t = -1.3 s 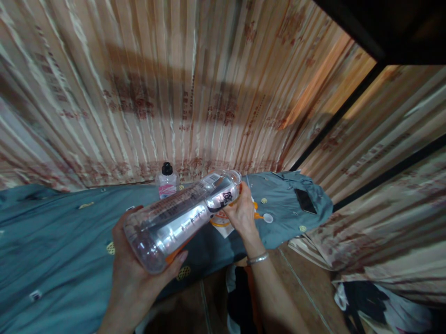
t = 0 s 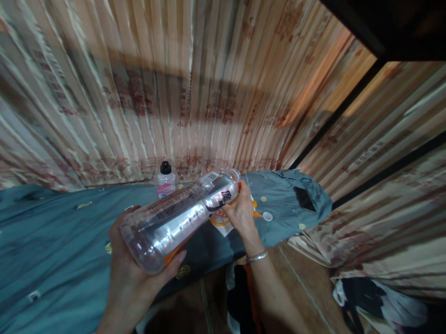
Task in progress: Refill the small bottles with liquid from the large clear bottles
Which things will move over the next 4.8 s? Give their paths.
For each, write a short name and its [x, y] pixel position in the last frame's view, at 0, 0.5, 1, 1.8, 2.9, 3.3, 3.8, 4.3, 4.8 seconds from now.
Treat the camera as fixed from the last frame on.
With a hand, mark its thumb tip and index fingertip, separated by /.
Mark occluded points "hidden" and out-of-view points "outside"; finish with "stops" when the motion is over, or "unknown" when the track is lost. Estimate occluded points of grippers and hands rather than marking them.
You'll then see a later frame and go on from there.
left hand: [179, 242]/[147, 209] [179, 242]/[144, 211] [178, 241]/[146, 209] [176, 243]/[150, 208] [181, 246]/[143, 215] [180, 245]/[140, 215] [181, 245]/[138, 212] [181, 247]/[139, 214] [183, 247]/[139, 211]

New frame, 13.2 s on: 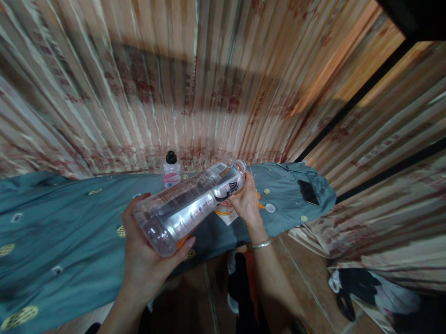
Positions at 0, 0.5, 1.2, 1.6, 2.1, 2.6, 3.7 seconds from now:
large clear plastic bottle with silver label: [188, 205] [188, 205] [188, 204] [189, 204] [191, 205] [195, 202] [198, 204]
left hand: [192, 232]/[149, 198] [191, 231]/[149, 200] [186, 230]/[151, 198] [188, 229]/[151, 203] [188, 231]/[153, 207] [192, 228]/[159, 205] [194, 229]/[164, 202]

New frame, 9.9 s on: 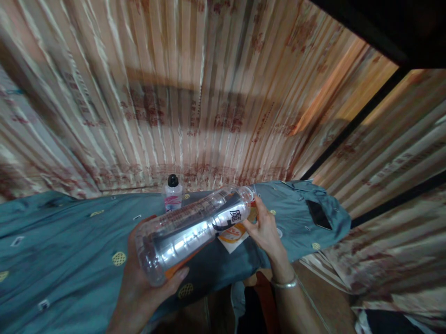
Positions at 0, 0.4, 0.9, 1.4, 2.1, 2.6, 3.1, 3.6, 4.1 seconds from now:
left hand: [180, 255]/[157, 226] [181, 256]/[159, 224] [182, 259]/[156, 223] [181, 256]/[156, 220] stops

